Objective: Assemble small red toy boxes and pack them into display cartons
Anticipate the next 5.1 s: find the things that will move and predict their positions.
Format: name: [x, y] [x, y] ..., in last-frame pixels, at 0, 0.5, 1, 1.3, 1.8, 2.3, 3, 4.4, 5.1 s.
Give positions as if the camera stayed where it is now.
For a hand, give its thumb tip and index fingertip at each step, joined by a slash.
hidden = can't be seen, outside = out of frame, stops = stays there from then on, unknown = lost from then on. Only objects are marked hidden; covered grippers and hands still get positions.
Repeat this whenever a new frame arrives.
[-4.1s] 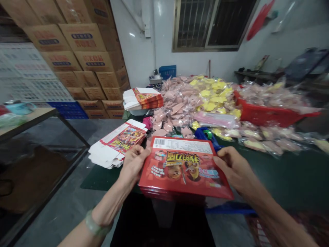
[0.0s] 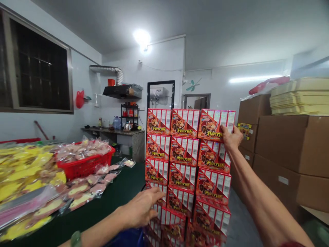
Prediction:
left hand: [158, 218]/[170, 201] outside/[126, 219] unknown

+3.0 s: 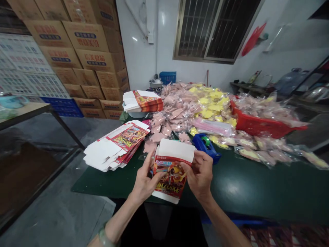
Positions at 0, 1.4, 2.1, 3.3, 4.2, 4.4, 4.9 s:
small red toy box: [170, 175] [180, 169] [184, 173] [176, 170] [176, 172] [175, 175] [169, 186]
piece of clear tape: hidden hidden hidden hidden [222, 166] [215, 169] [182, 179]
left hand: [163, 170]/[155, 150] [170, 166]/[174, 162] [171, 168]/[175, 171] [170, 174]/[166, 163] [170, 172]/[166, 162] [170, 173]/[166, 161] [172, 182]/[169, 173]
right hand: [182, 162]/[195, 151] [191, 166]/[188, 162] [194, 171]/[190, 172] [215, 141]/[214, 144] [222, 162]/[224, 168] [207, 179]/[206, 186] [180, 179]/[180, 188]

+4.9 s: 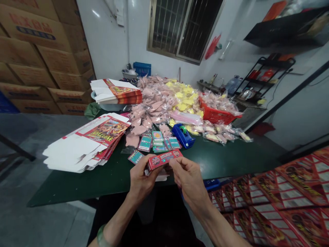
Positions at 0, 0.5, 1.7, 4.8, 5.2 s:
small red toy box: [164, 163] [165, 164] [162, 158] hidden [138, 157]
left hand: [161, 166]/[157, 159] [160, 168]/[161, 153] [160, 150]/[161, 145] unknown
right hand: [170, 159]/[169, 168] [168, 163]/[169, 171] [157, 171]/[159, 178] [153, 106]/[155, 104] [166, 100]/[166, 104]

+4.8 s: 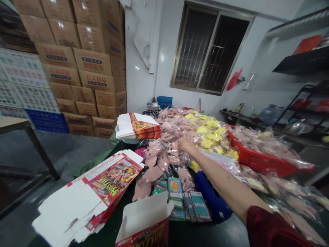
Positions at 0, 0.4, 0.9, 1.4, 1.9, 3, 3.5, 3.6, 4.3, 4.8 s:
small red toy box: hidden [146, 243] outside outside outside outside outside outside outside outside
bagged pink toy: [183, 141] [188, 145] [178, 192] outside outside outside outside outside outside outside
right hand: [173, 143]/[176, 140] [192, 146]/[192, 150] [185, 218]/[195, 230] outside outside outside outside outside [181, 190]/[180, 189] [177, 194]/[183, 191]

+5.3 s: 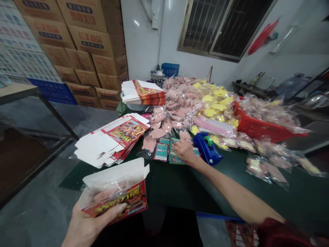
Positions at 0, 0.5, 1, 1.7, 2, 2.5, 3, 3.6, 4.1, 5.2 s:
small red toy box: [116, 196] [129, 189] [156, 190] [150, 197] [156, 195] [156, 178] [158, 182] [158, 184] [156, 186] [156, 188]
bagged pink toy: [111, 192] [125, 185] [153, 185] [140, 203] [146, 198] [150, 179] [157, 181] hidden hidden hidden
teal trading card: hidden [182, 142] [165, 176] hidden hidden hidden hidden hidden hidden hidden
teal and orange picture card: [176, 144] [189, 135] [170, 175] hidden hidden hidden hidden hidden hidden hidden
left hand: [124, 201]/[116, 191] [135, 195]/[129, 185] [157, 201]/[156, 187] [155, 208]/[146, 207] unknown
right hand: [173, 147]/[176, 149] [195, 135]/[193, 140] [183, 177]/[179, 177] [154, 216]/[149, 196] [149, 208]/[150, 188] [175, 182]/[188, 165] [174, 182]/[169, 175] [179, 177]/[179, 169] [178, 189]/[172, 182] [169, 197]/[170, 183]

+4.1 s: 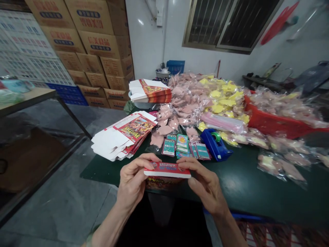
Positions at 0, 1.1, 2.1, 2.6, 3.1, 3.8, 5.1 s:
small red toy box: [166, 175] [165, 177] [171, 166] [170, 166] [168, 166] [176, 167] [257, 190]
piece of clear tape: hidden hidden hidden hidden [227, 160] [181, 168] hidden
left hand: [151, 170]/[151, 171] [166, 188]/[162, 166] [171, 168]/[170, 160] [171, 167]/[169, 161] [169, 166]/[169, 160] [174, 170]/[176, 162] [175, 143]/[173, 137]
right hand: [186, 178]/[180, 171] [178, 186]/[178, 172] [225, 146]/[228, 149] [230, 141]/[228, 142] [231, 151]/[230, 153] [181, 167]/[181, 180] [281, 203]/[277, 191]

